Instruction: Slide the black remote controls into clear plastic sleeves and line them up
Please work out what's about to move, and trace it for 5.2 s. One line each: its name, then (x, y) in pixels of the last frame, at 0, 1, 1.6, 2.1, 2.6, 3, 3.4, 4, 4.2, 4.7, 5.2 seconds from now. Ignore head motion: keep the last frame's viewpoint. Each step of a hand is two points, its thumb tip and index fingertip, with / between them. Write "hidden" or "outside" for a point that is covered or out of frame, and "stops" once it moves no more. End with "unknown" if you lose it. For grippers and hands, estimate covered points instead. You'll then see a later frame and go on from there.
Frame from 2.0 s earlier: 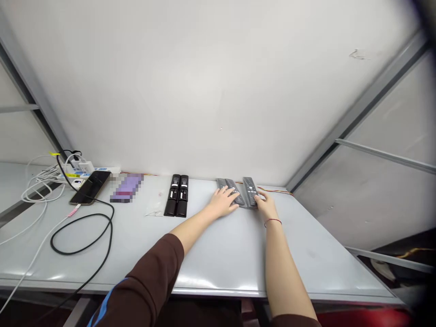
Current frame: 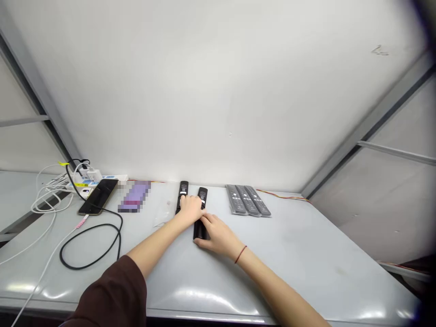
black remote control: (202, 204) (191, 200) (198, 203) (198, 202) (191, 207) (204, 203) (207, 205) (204, 215) (207, 214) (204, 217) (198, 219)
clear plastic sleeve: (164, 209) (164, 209) (164, 209) (164, 209) (164, 209) (164, 209) (164, 209) (164, 209) (165, 207) (161, 191) (162, 193)
left hand: (205, 208)/(198, 204) (185, 196)/(202, 201) (194, 201)/(203, 199) (194, 201)/(201, 200) (188, 198)/(185, 193) (195, 204)/(189, 196) (204, 213)/(197, 196) (190, 201)/(190, 201) (168, 201)/(162, 202) (159, 185)/(157, 187) (159, 189)/(160, 189)
right hand: (197, 240)/(197, 222) (194, 232)/(192, 213) (195, 234)/(199, 202) (196, 233)/(199, 203) (202, 220)/(197, 204) (223, 202)/(216, 200) (225, 202)/(219, 200) (199, 229)/(203, 221) (200, 224)/(206, 221) (199, 232)/(202, 223) (197, 236)/(201, 227)

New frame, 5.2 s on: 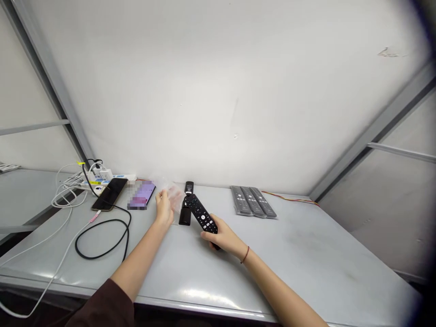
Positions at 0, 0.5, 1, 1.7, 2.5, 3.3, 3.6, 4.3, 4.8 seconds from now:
black remote control: (203, 219) (202, 219) (199, 222) (188, 222) (185, 215) (185, 213) (188, 210) (186, 203) (187, 204)
clear plastic sleeve: (168, 192) (168, 193) (171, 193) (177, 196) (179, 203) (185, 219) (188, 218) (186, 211) (188, 209)
left hand: (166, 189)/(167, 189) (166, 189)/(166, 191) (168, 191)/(168, 190) (172, 192)/(179, 191) (169, 192)/(181, 190) (180, 194)/(190, 195) (183, 194)/(192, 196) (188, 192)/(189, 185) (190, 193)/(193, 188)
right hand: (202, 234)/(205, 226) (202, 234)/(202, 224) (200, 240)/(200, 229) (190, 218)/(190, 223) (192, 246)/(189, 209) (189, 235)/(185, 218) (193, 230)/(190, 215) (190, 240)/(181, 233) (192, 241)/(184, 234)

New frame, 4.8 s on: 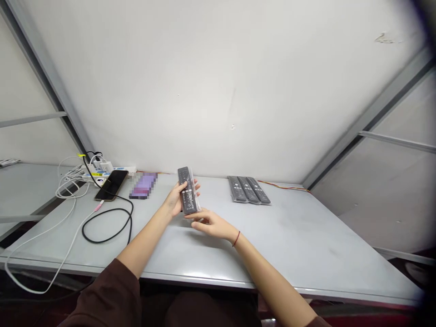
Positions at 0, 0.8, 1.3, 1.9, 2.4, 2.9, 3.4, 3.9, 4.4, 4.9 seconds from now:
black remote control: (187, 191) (197, 193) (274, 180) (268, 189) stops
black remote control: (190, 181) (190, 181) (190, 181) (190, 181) (190, 181) (189, 186) (192, 196) (197, 191) stops
clear plastic sleeve: (188, 193) (198, 192) (274, 180) (268, 189) stops
black battery cover: (185, 206) (185, 206) (185, 206) (185, 206) (185, 206) (185, 205) (188, 221) (198, 219) (197, 200) (197, 203)
left hand: (189, 182)/(192, 177) (199, 186)/(199, 178) (238, 201)/(243, 198) (261, 204)/(264, 197) (241, 204)/(247, 197) (182, 186)/(185, 183) (198, 196)/(188, 200) (200, 199)/(195, 190) (191, 184)/(200, 184) (195, 186)/(199, 182)
right hand: (192, 225)/(184, 219) (197, 209)/(193, 211) (277, 189)/(279, 190) (276, 194)/(276, 198) (273, 193)/(277, 188) (183, 216)/(186, 196) (184, 231)/(189, 214) (198, 227)/(196, 215) (199, 211)/(199, 192) (198, 213)/(199, 191)

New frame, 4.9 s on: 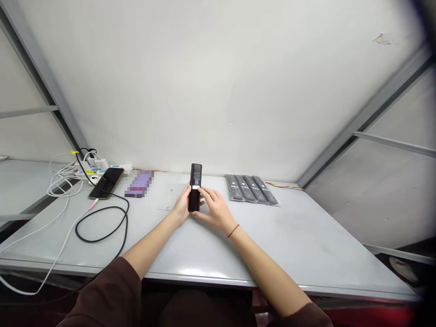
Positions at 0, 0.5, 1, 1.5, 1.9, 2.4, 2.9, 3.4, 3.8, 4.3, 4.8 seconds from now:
black remote control: (196, 187) (197, 188) (193, 193) (205, 189) (201, 189) (206, 196) (204, 205) (207, 206) (205, 206) (203, 210) (205, 203)
clear plastic sleeve: (168, 195) (168, 195) (168, 195) (168, 195) (168, 195) (169, 196) (171, 182) (174, 185) stops
left hand: (192, 185)/(196, 180) (194, 186)/(197, 183) (185, 183)/(183, 182) (202, 192)/(194, 188) (194, 188)/(190, 180) (174, 187)/(171, 185) (175, 180)/(165, 175) (174, 179)/(161, 176) (175, 180)/(163, 176) stops
right hand: (195, 211)/(196, 189) (196, 212)/(198, 188) (202, 202)/(200, 189) (221, 186)/(216, 189) (214, 191)/(215, 191) (201, 207)/(204, 205) (207, 217)/(208, 213) (211, 217)/(212, 214) (210, 218)/(211, 214) (208, 222)/(209, 217) (207, 214)/(209, 211)

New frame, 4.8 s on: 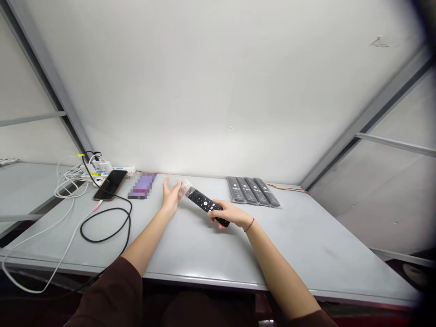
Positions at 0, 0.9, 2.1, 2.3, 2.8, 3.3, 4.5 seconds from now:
black remote control: (206, 204) (196, 205) (187, 195) (190, 194) (186, 196) (189, 193) (190, 190)
clear plastic sleeve: (179, 185) (186, 188) (184, 190) (190, 193) (187, 200) (190, 197) (192, 191)
left hand: (180, 183)/(169, 177) (185, 188)/(177, 184) (179, 189)/(193, 189) (184, 189)/(197, 191) (177, 184)/(189, 184) (183, 185)/(195, 187) (191, 184)/(194, 181)
right hand: (209, 215)/(210, 213) (196, 202)/(197, 209) (194, 214)/(193, 192) (196, 211)/(191, 200) (192, 220)/(189, 208) (195, 211)/(196, 199) (196, 217)/(194, 223)

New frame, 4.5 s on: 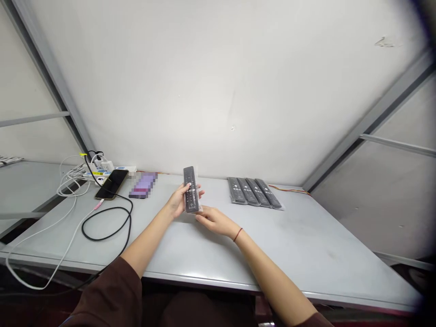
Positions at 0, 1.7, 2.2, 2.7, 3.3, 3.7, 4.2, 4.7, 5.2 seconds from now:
black remote control: (191, 190) (278, 191) (276, 192) (280, 194) stops
clear plastic sleeve: (192, 191) (278, 191) (276, 192) (280, 194) stops
left hand: (192, 184)/(195, 181) (280, 214)/(279, 204) (280, 216)/(278, 203) (199, 191)/(202, 187) (196, 195)/(199, 190) (197, 197)/(199, 191) (201, 201)/(196, 206) stops
right hand: (196, 217)/(194, 223) (283, 193)/(284, 193) (284, 197)/(283, 197) (240, 192)/(238, 192) (207, 199)/(205, 200) (207, 200)/(204, 200) (207, 200)/(209, 206) (207, 200)/(210, 206) (213, 196)/(213, 200)

